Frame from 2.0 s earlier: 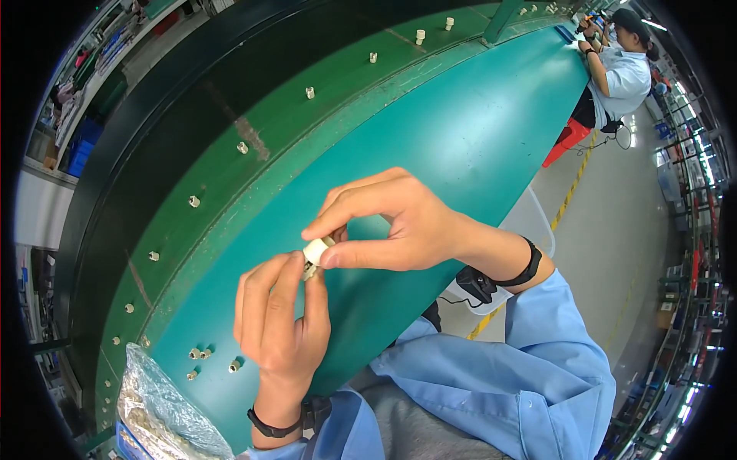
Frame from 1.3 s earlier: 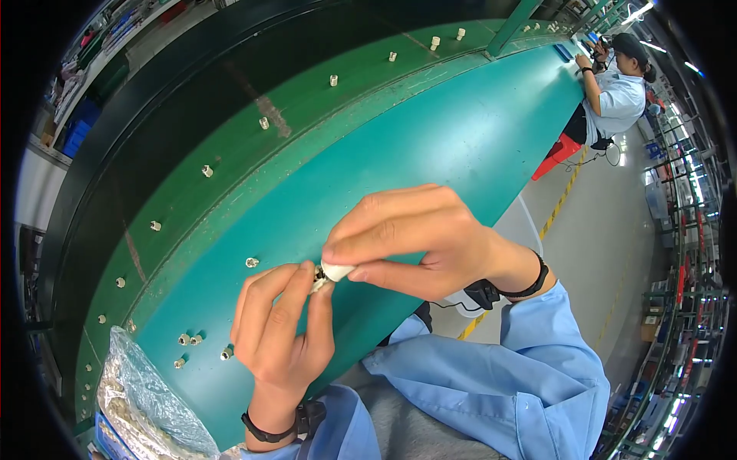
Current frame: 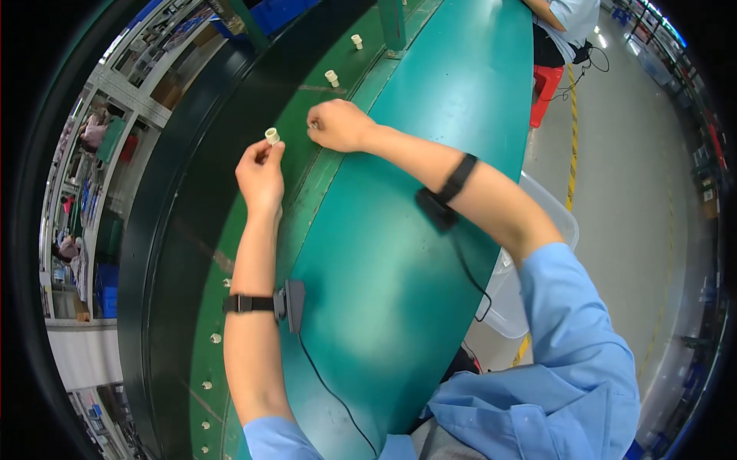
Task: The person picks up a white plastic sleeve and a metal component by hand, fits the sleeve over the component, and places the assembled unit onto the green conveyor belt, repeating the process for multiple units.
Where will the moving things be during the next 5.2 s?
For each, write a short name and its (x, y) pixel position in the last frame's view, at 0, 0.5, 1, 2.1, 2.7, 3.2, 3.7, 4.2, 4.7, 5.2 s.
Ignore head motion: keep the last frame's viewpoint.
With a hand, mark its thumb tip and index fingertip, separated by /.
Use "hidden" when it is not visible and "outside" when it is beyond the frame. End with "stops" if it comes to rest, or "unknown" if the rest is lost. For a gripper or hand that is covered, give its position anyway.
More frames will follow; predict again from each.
white plastic sleeve: (272, 135) (297, 121) (346, 58) stops
metal socket component: (274, 143) (296, 131) (351, 61) stops
white plastic sleeve: hidden hidden hidden hidden outside outside outside outside (285, 408) (270, 162)
metal socket component: (314, 123) (373, 149) (280, 426) outside outside outside outside outside (276, 331) (274, 173)
left hand: (281, 145)/(275, 142) (303, 129)/(294, 128) (288, 427)/(260, 428) outside outside outside outside (311, 458)/outside (299, 397)/(282, 391) (286, 175)/(275, 169)
right hand: (316, 135)/(316, 127) (376, 160)/(370, 151) (284, 440)/(283, 427) outside outside outside outside outside (297, 415)/(280, 396) (305, 111)/(307, 98)

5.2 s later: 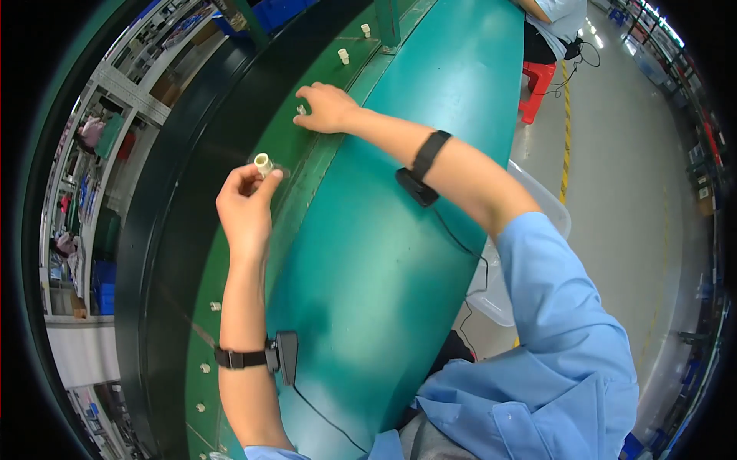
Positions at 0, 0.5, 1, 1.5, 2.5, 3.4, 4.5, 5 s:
white plastic sleeve: (263, 162) (308, 98) (347, 50) stops
metal socket component: (267, 172) (308, 107) (351, 53) stops
white plastic sleeve: hidden hidden hidden hidden hidden outside (227, 285) (317, 88)
metal socket component: (302, 110) (370, 120) (359, 130) outside outside outside (235, 287) (317, 96)
metal socket component: (265, 174) (265, 174) (265, 174) (265, 174) (265, 174) (265, 174) (265, 174) (371, 134)
left hand: (278, 174)/(268, 169) (316, 104)/(307, 104) (316, 126)/(300, 106) outside outside outside (254, 272)/(243, 264) (320, 103)/(310, 103)
right hand: (298, 112)/(300, 99) (370, 129)/(367, 121) (357, 145)/(359, 130) outside outside outside (291, 142)/(297, 129) (376, 130)/(376, 122)

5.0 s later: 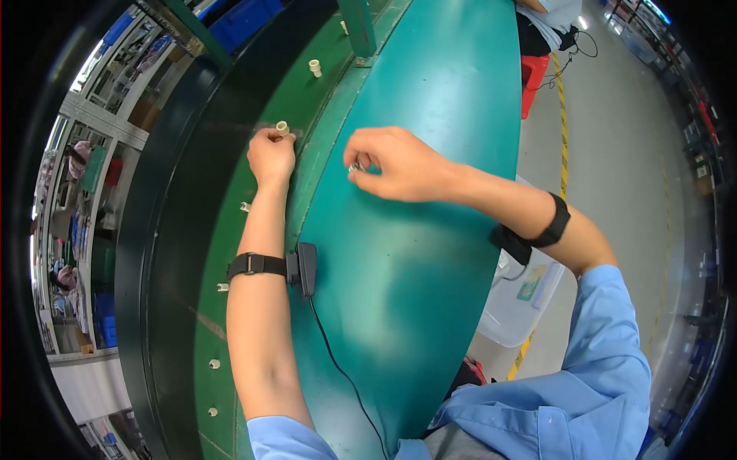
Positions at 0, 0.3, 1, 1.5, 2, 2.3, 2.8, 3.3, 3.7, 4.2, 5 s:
white plastic sleeve: hidden hidden hidden hidden outside outside outside outside outside outside (221, 283)
metal socket component: (354, 168) (363, 190) outside outside outside outside outside outside outside outside (229, 285)
left hand: (293, 133)/(282, 133) (294, 145)/(277, 138) outside outside outside outside outside outside outside outside (244, 269)/(238, 258)
right hand: (355, 174)/(355, 163) (366, 200)/(364, 184) outside outside outside outside outside outside outside outside (285, 117)/(293, 105)

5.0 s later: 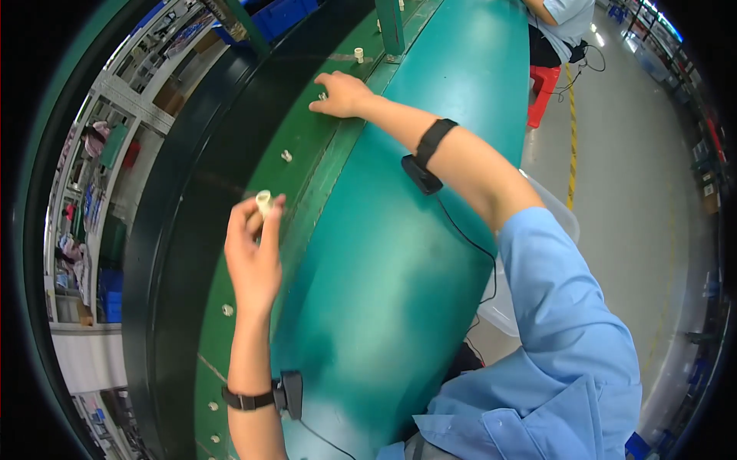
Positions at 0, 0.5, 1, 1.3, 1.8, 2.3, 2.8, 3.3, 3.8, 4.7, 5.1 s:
white plastic sleeve: (264, 200) (330, 77) (335, 79) stops
metal socket component: (266, 212) (309, 126) (333, 88) (335, 86) (339, 81) stops
metal socket component: (322, 97) (393, 104) (393, 100) (396, 99) (386, 111) (301, 363) (301, 397) stops
metal socket component: (287, 155) (287, 155) (287, 155) (287, 155) (262, 276) (260, 431) (307, 440) (306, 445) stops
metal socket component: (248, 237) (248, 237) (248, 237) (248, 237) (248, 237) (248, 237) (248, 237) (261, 209) outside outside outside
left hand: (276, 210)/(270, 203) (326, 88)/(315, 89) (334, 91)/(317, 91) (328, 84)/(307, 79) (294, 136)/(289, 132) (268, 431)/(259, 428) (314, 438)/(303, 436) (324, 454)/(297, 457) outside outside outside
right hand: (317, 99)/(324, 90) (395, 109)/(391, 104) (394, 108)/(390, 105) (396, 106)/(394, 104) (383, 122)/(380, 120) (311, 359)/(302, 354) (278, 282)/(268, 259) (256, 253)/(252, 245) outside outside outside

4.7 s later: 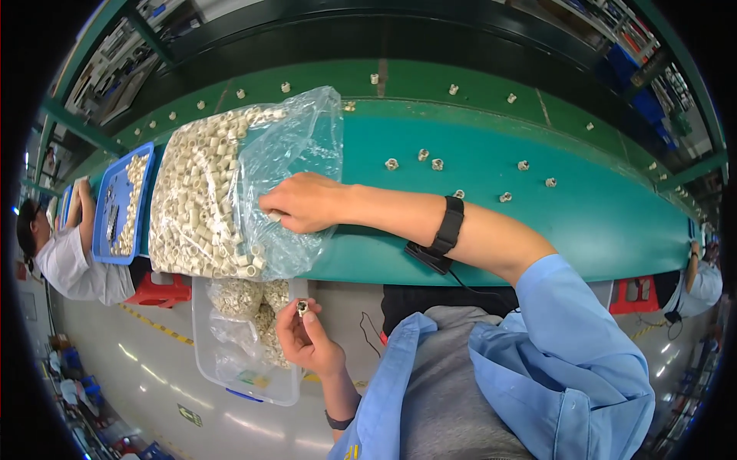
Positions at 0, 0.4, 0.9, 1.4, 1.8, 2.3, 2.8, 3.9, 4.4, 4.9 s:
metal socket component: (302, 307) (319, 254) (441, 201) (563, 203) (582, 185) (602, 139) (612, 129) hidden hidden hidden
white plastic sleeve: (274, 215) (304, 192) (464, 174) (568, 199) (602, 183) (595, 130) (607, 121) hidden hidden (644, 154)
metal socket component: (590, 125) (590, 125) (590, 125) (590, 125) (590, 125) (611, 148) (625, 165) (478, 201) (300, 310) (447, 240)
white plastic sleeve: hidden hidden hidden hidden hidden hidden hidden (389, 230) (317, 238) (508, 199)
left hand: (309, 314)/(296, 300) (315, 265)/(304, 250) (423, 215)/(416, 190) (534, 206)/(551, 188) (557, 188)/(564, 175) (598, 139)/(596, 136) (616, 131)/(612, 126) (478, 213)/(477, 190) (309, 312)/(294, 303) (448, 247)/(443, 227)
right hand: (284, 217)/(280, 214) (298, 202)/(296, 196) (474, 174)/(453, 165) (576, 207)/(575, 191) (585, 191)/(584, 179) (610, 144)/(612, 140) (622, 166)/(620, 165) (504, 175)/(492, 173) (329, 244)/(318, 238) (480, 197)/(473, 202)

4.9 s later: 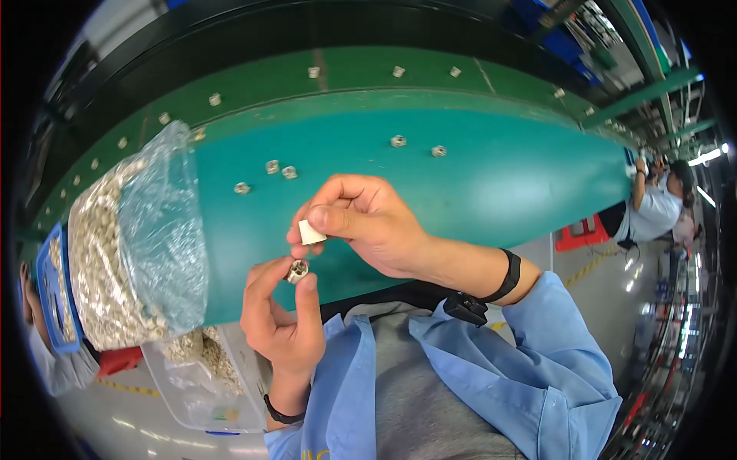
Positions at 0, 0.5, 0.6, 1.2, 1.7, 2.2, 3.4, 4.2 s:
metal socket component: (297, 270) (385, 229) (389, 229) (394, 242) (450, 171) hidden (610, 112) hidden
white plastic sleeve: (311, 232) (458, 189) (451, 192) (431, 218) (481, 159) (554, 88) (611, 109) hidden
metal socket component: (455, 71) (455, 71) (455, 71) (455, 71) (455, 71) hidden (472, 79) (227, 307)
left hand: (304, 275)/(285, 259) (395, 232)/(389, 211) (401, 232)/(395, 209) (406, 239)/(410, 215) (442, 176)/(440, 158) (546, 94)/(541, 90) (553, 51)/(546, 51) (238, 306)/(217, 290)
right hand: (312, 216)/(309, 223) (433, 199)/(435, 184) (437, 209)/(440, 192) (446, 230)/(444, 222) (490, 178)/(494, 154) (558, 175)/(560, 167) (489, 83)/(488, 78) (219, 273)/(216, 266)

